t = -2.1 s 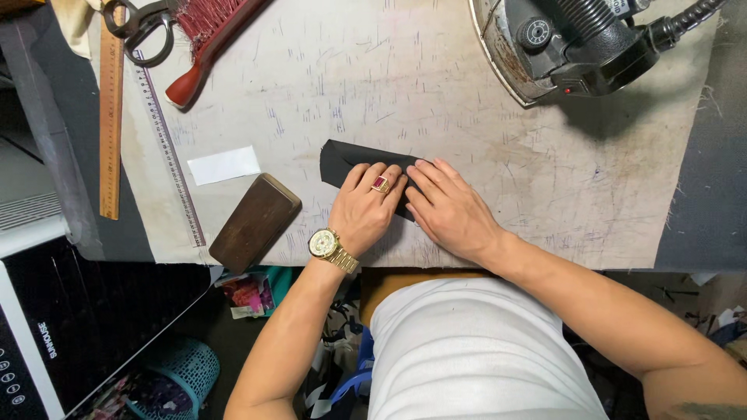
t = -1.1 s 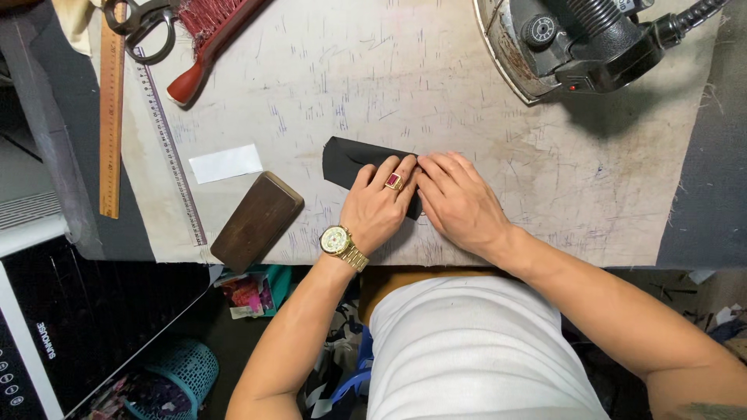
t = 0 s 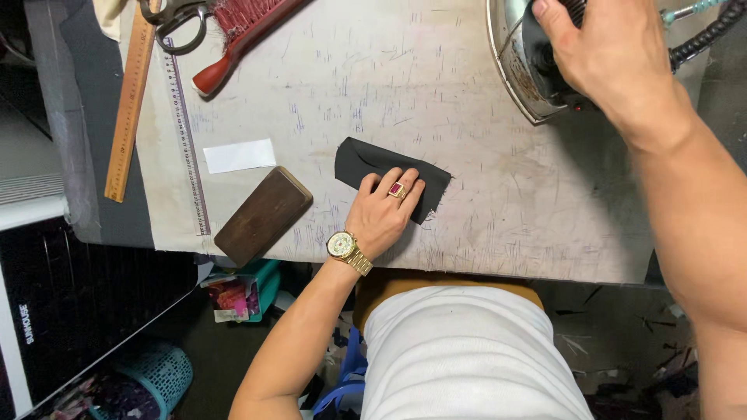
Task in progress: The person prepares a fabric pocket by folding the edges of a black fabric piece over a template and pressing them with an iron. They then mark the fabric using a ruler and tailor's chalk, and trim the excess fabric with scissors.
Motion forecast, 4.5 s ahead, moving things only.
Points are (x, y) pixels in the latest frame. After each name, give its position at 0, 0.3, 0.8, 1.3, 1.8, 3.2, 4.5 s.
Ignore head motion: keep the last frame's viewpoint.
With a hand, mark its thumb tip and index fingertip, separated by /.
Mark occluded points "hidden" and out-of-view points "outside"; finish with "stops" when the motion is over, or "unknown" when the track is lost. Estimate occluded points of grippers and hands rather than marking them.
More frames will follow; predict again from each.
steam iron: (554, 52) (569, 54) (569, 54) (569, 54) (569, 54) (569, 54) (499, 174)
left hand: (402, 189)/(418, 181) (411, 190)/(415, 183) (420, 179)/(428, 170) (414, 189)/(421, 178) (408, 191)/(416, 181) (413, 195)/(424, 178) (399, 198)/(412, 185)
right hand: (544, 8)/outside (428, 196)/(420, 176) (414, 219)/(412, 198) (423, 197)/(421, 177) (415, 204)/(412, 182) (430, 197)/(427, 179) (484, 208)/(500, 172)

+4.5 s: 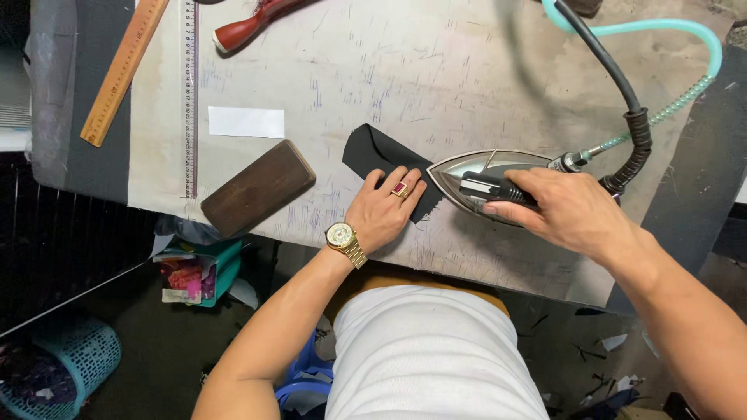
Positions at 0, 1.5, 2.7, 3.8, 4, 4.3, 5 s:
black fabric pocket piece: (392, 167) (391, 192) stops
steam iron: (502, 187) (431, 154) (438, 145) (575, 185) (618, 132) (630, 124) (630, 124)
dark wooden pressing block: (258, 189) (260, 190) (342, 62) (431, 160) (433, 162) (431, 165) (425, 154)
left hand: (407, 193)/(421, 182) (300, 188)/(280, 164) (346, 103)/(343, 31) (408, 187)/(459, 159) (406, 183)/(458, 151) (391, 169)/(441, 131) outside
right hand: (490, 213)/(507, 184) (392, 148)/(431, 147) (400, 141)/(435, 136) (583, 175)/(619, 171) (653, 93)/(671, 101) (513, 183)/(514, 177) (450, 214)/(450, 209)

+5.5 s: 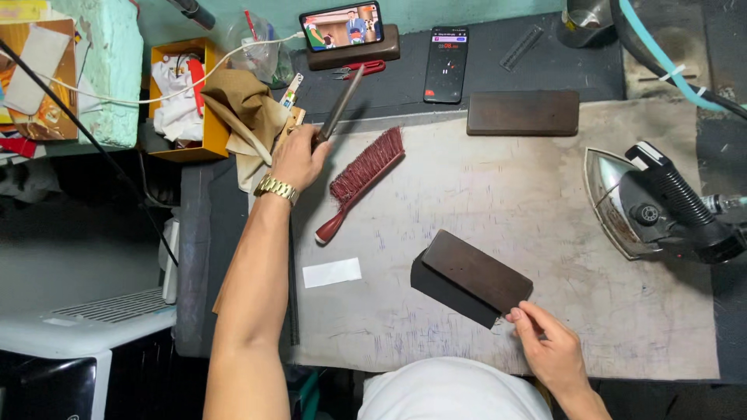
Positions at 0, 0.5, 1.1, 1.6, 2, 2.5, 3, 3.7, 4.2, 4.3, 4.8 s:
black fabric pocket piece: (451, 295) (451, 295) (451, 295) (451, 295) (445, 285) (474, 301) (461, 291) (453, 283) stops
dark wooden pressing block: (477, 272) (477, 272) (481, 275) (447, 216) stops
large tailor's scissors: (329, 123) (484, 261) (569, 272) (584, 283) (596, 306) (593, 326) (606, 362) (579, 354) (567, 346) stops
left hand: (329, 145)/(320, 138) (491, 259)/(505, 256) (466, 264)/(483, 245) (386, 269)/(431, 255) (499, 340)/(487, 312) (512, 379)/(516, 363) (468, 307)/(465, 298) (489, 303)/(493, 311) (490, 306)/(494, 318) stops
right hand: (515, 314)/(514, 304) (541, 346)/(516, 326) (618, 335)/(612, 308) (629, 343)/(622, 308) (621, 357)/(610, 346) (629, 381)/(639, 379) (650, 405)/(648, 408) (629, 385)/(596, 380) (601, 381)/(593, 382) (599, 380)/(581, 376) (596, 377)/(574, 365)

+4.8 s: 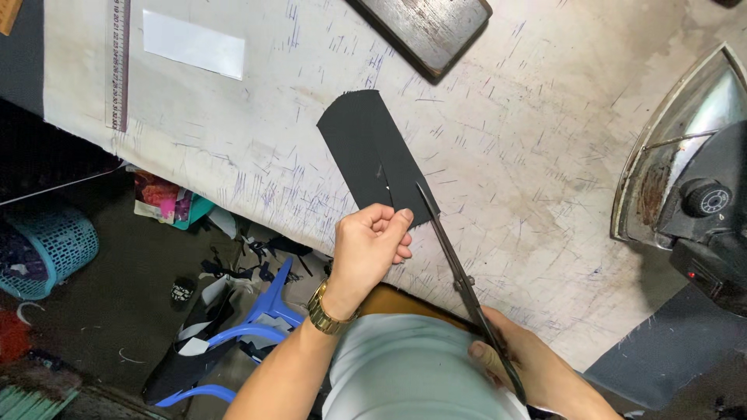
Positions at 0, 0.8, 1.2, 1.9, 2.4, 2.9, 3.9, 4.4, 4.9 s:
black fabric pocket piece: (375, 156) (373, 155) (372, 156) (369, 155) (371, 153) (371, 154) (375, 169) (401, 180) (356, 168)
large tailor's scissors: (463, 283) (463, 281) (458, 268) (450, 250) (445, 242) (437, 226) (533, 259) (532, 286) (462, 314)
left hand: (408, 213)/(405, 230) (407, 212)/(404, 229) (405, 213)/(403, 228) (392, 170)/(392, 190) (391, 168)/(391, 187) (391, 169)/(391, 187) (291, 271)/(273, 282) (373, 155)/(362, 156) (355, 247)/(360, 254)
right hand: (470, 342)/(456, 312) (470, 339)/(467, 334) (464, 325)/(466, 326) (459, 315)/(456, 304) (448, 304)/(452, 301) (442, 288)/(447, 285) (535, 337)/(508, 301) (526, 355)/(508, 318) (477, 376)/(468, 370)

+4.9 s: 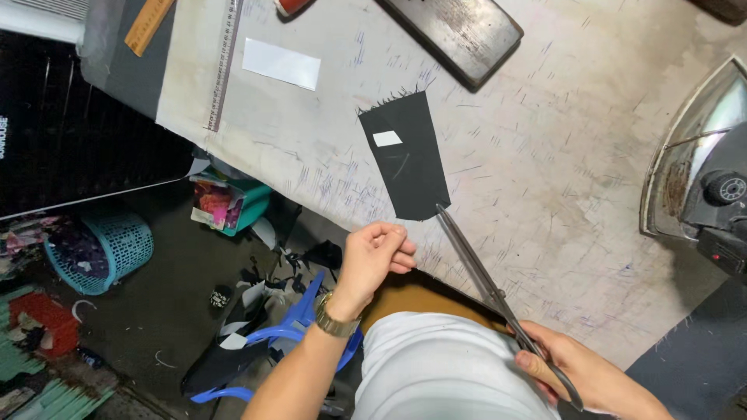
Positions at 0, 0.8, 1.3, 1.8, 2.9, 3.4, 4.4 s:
black fabric pocket piece: (405, 156) (404, 146) (404, 142) (399, 142) (405, 145) (408, 156) (390, 155)
large tailor's scissors: (498, 297) (457, 262) (456, 259) (449, 235) (448, 196) (540, 221) (565, 197)
left hand: (401, 225)/(405, 234) (428, 169)/(427, 184) (427, 167)/(427, 181) (418, 151)/(418, 166) (421, 151)/(421, 167) (333, 273)/(322, 285) (347, 137)/(347, 141)
right hand: (513, 355)/(504, 353) (455, 315)/(449, 293) (453, 310)/(449, 301) (444, 281)/(439, 280) (446, 243)/(447, 247) (523, 281)/(524, 263) (480, 242)/(497, 233)

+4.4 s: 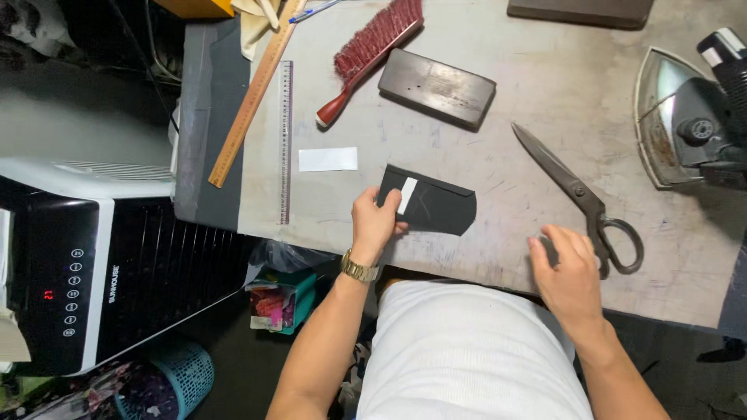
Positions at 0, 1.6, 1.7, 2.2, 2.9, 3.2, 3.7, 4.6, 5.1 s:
clear plastic ruler: (285, 142) (270, 134) (269, 134) (263, 133) (261, 124) stops
tan cloth: (259, 21) (259, 21) (259, 21) (259, 21) (259, 21) outside (234, 3) (239, 15) (239, 15)
pink tailor's chalk: hidden hidden hidden hidden hidden hidden outside (327, 35) (415, 120)
left hand: (397, 192)/(395, 197) (280, 177)/(271, 174) (279, 179)/(271, 174) (276, 180)/(268, 173) (273, 175)/(266, 169) (274, 176)/(267, 171) stops

